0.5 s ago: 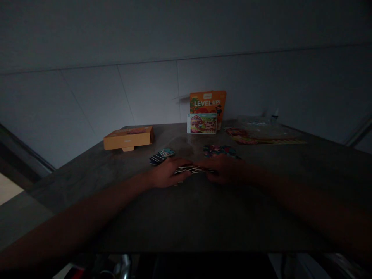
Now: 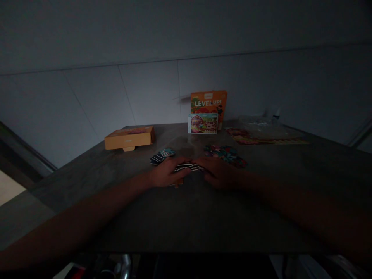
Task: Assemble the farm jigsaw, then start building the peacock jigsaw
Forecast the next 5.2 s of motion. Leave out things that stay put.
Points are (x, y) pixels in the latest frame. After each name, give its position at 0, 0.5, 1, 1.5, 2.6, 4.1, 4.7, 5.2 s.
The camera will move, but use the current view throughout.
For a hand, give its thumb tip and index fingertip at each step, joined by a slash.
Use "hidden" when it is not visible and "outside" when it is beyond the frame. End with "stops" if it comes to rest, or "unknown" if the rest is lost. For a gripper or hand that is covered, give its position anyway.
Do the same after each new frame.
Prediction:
left hand: (190, 170)/(194, 165) (184, 188)/(196, 161) (178, 193)/(184, 178) (179, 180)/(185, 174) (190, 171)/(186, 169) (191, 176)/(192, 167) (190, 175)/(191, 163) (189, 178)/(192, 158)
right hand: (203, 174)/(189, 166) (195, 176)/(189, 169) (196, 176)/(192, 172) (195, 175)/(194, 172) (196, 169)/(199, 166) (196, 170)/(198, 169) (196, 171)/(203, 170) (195, 174)/(194, 159)

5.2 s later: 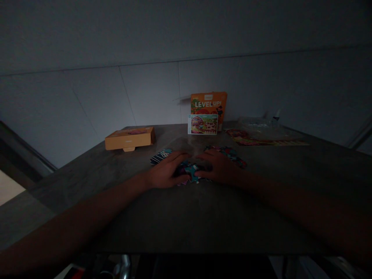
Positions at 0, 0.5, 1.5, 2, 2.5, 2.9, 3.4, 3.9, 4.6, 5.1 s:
stack of dark blue and teal jigsaw pieces: (162, 156) (162, 156) (162, 156) (162, 156) (162, 156) (166, 154) (171, 153) (176, 155) (181, 156) hidden
left hand: (189, 179)/(192, 159) (185, 175)/(194, 167) (177, 174)/(194, 167) (177, 175)/(193, 162) (179, 172)/(188, 158) (179, 171)/(184, 159) (180, 170)/(182, 153) (174, 162)/(175, 150) (175, 160)/(174, 146) (184, 175)/(185, 154)
right hand: (195, 175)/(195, 160) (197, 180)/(192, 166) (199, 165)/(195, 161) (196, 170)/(195, 162) (198, 180)/(189, 168) (202, 178)/(192, 170) (197, 175)/(190, 163) (198, 171)/(191, 166) (204, 157)/(209, 148) (199, 165)/(196, 153)

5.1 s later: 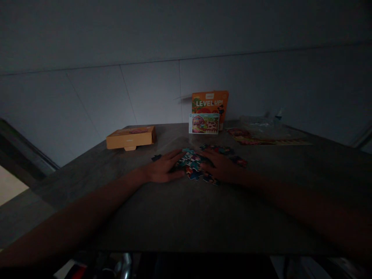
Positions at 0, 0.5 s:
left hand: (185, 174)/(186, 153) (187, 176)/(189, 170)

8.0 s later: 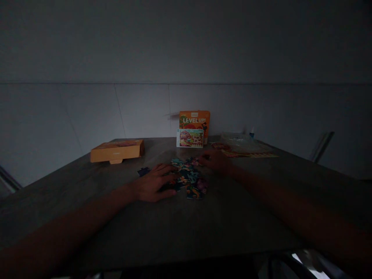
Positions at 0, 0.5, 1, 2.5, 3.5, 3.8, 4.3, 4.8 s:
puzzle reference picture card: (190, 138) (187, 136) (200, 153) (190, 139) stops
left hand: (176, 194)/(184, 179) (176, 183)/(180, 168) unknown
right hand: (198, 159)/(201, 163) (193, 136)/(193, 136) (177, 196)/(169, 186) (199, 129)/(200, 127) (200, 166)/(200, 164) (205, 161)/(203, 160) (196, 166)/(193, 163) (196, 167)/(195, 158)

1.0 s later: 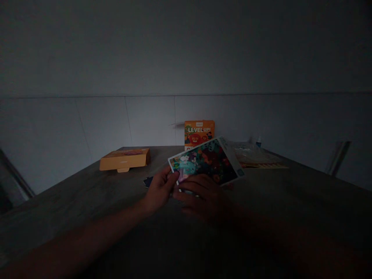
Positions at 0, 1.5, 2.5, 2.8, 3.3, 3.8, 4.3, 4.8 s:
puzzle reference picture card: (206, 164) (195, 147) stops
right hand: (183, 208)/(175, 197) (204, 138)/(204, 135) (206, 176)/(205, 173) (210, 171)/(208, 169) (201, 176)/(198, 173) (201, 177)/(200, 167) (204, 174)/(204, 159) (204, 175)/(204, 157)

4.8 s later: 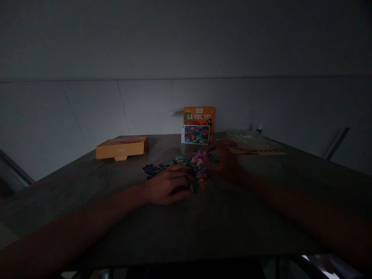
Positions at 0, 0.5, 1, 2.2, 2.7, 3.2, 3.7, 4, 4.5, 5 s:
purple patterned jigsaw piece: (201, 160) (184, 204) (187, 208) stops
left hand: (189, 194)/(191, 192) (177, 216)/(179, 199) (179, 211)/(187, 196) (180, 191)/(185, 189) (178, 188)/(185, 185) (167, 170)/(175, 166) (170, 172)/(167, 169) (168, 164)/(166, 162) (163, 166)/(157, 168) (158, 189)/(154, 184)
right hand: (204, 162)/(205, 144) (192, 213)/(183, 192) (198, 184)/(189, 187) (206, 177)/(198, 179) (205, 175)/(199, 172) (211, 165)/(206, 162) (207, 170)/(202, 168) (207, 170)/(203, 168) (204, 171)/(198, 169) (204, 171)/(199, 170)

